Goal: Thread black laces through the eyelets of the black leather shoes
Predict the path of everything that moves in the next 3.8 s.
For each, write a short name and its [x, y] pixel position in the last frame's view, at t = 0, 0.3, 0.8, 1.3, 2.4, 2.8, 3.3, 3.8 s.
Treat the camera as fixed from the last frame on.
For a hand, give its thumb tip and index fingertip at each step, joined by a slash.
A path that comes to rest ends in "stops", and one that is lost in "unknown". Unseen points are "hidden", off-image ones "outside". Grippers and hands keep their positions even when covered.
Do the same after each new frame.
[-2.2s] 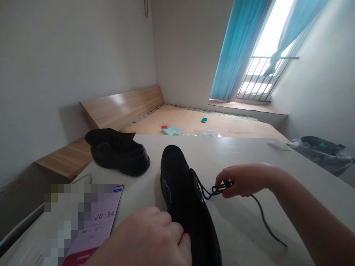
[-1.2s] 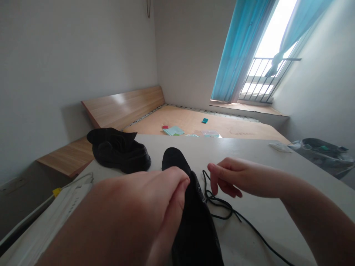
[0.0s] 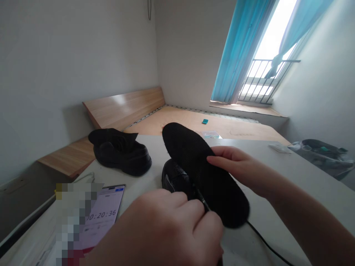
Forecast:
black leather shoe: [186, 186] [186, 186] [196, 225] [196, 228] [207, 225] [208, 225] [200, 226] [186, 200]
black insole: [204, 174] [206, 192] [193, 162] [187, 165] [224, 180] [231, 172] hidden hidden
left hand: [199, 221]/[197, 230] [167, 191]/[174, 189] [186, 206]/[187, 187] [182, 200]/[186, 190] [174, 191]/[190, 187] [183, 223]/[187, 185] [177, 241]/[184, 181] [177, 242]/[184, 185]
right hand: [203, 162]/[197, 163] [205, 174]/[202, 180] [196, 170]/[199, 159] [191, 192]/[198, 174] [202, 173]/[203, 175] [221, 186]/[207, 158] unknown

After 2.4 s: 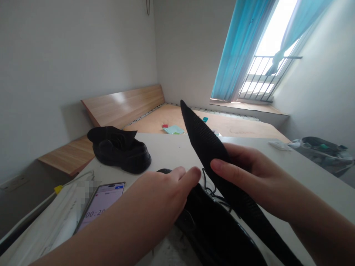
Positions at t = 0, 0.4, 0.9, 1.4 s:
black leather shoe: [208, 222] [209, 222] [201, 224] [185, 199]
black insole: [225, 177] [232, 169] hidden hidden
left hand: [175, 189]/[191, 184] [183, 220]/[188, 183] [178, 238]/[185, 179] [177, 238]/[184, 183]
right hand: [203, 170]/[203, 172] [222, 183]/[208, 155] unknown

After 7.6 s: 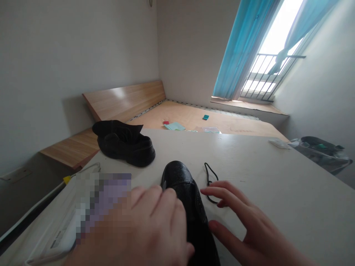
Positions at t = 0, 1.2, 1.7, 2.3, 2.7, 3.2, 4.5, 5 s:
black shoelace: [212, 185] [212, 185] [216, 191] [185, 136] [179, 128] [179, 146] [158, 170] [149, 191]
right hand: [212, 219]/[203, 194] [206, 209]/[201, 183] [220, 191]/[221, 198] [202, 138]/[196, 146] [251, 116]/[251, 112] [225, 122]/[224, 114] [194, 142]/[190, 136] [186, 170]/[178, 162]

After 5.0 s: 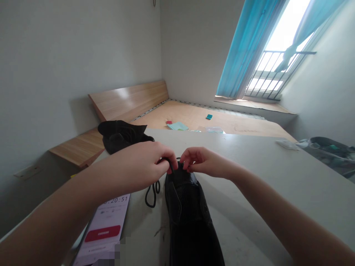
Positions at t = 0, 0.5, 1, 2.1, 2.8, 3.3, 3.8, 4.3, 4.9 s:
black shoelace: [153, 192] [174, 160] [172, 162] [185, 167] [200, 176] [200, 180] [204, 185] [201, 180] [197, 176]
left hand: [167, 164]/[174, 174] [182, 177]/[164, 190] [168, 183]/[162, 193] [167, 187]/[158, 198] [187, 183]/[162, 203] [171, 187]/[173, 189] [169, 191]/[166, 199] [171, 189]/[165, 197] [189, 179]/[187, 186]
right hand: [190, 171]/[182, 163] [189, 170]/[179, 168] [183, 169]/[181, 163] [183, 160]/[180, 156] [202, 172]/[203, 178] [211, 188]/[207, 191] [212, 190]/[194, 184] [202, 189]/[199, 188] [197, 187]/[192, 177]

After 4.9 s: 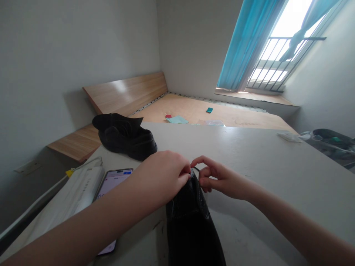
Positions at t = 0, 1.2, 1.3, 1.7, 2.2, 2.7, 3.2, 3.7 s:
black shoelace: [196, 170] [196, 169] [172, 174] [174, 173] [175, 174] [177, 174] [175, 178] [175, 140]
left hand: [188, 173]/[186, 180] [196, 142]/[195, 151] [190, 138]/[190, 147] [190, 139]/[192, 145] [193, 141]/[192, 143] [194, 140]/[193, 150] [158, 161]/[156, 173] [164, 147]/[173, 134]
right hand: [196, 181]/[191, 170] [192, 143]/[194, 163] [188, 135]/[194, 157] [182, 143]/[193, 157] [190, 139]/[195, 153] [190, 134]/[188, 156] [185, 140]/[191, 163] [179, 144]/[185, 168]

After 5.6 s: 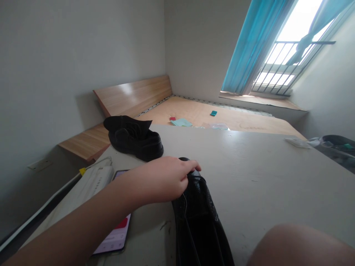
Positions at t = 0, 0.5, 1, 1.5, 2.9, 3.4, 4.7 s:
black leather shoe: [199, 214] [196, 216] [198, 218] [195, 205] stops
black shoelace: hidden hidden [223, 179] [216, 141] [197, 179] [193, 178] [190, 180]
left hand: [189, 178]/[201, 175] [199, 190]/[197, 179] [199, 173]/[197, 181] [203, 157]/[204, 163] [176, 183]/[167, 204] [180, 186]/[171, 199] [176, 189]/[173, 200]

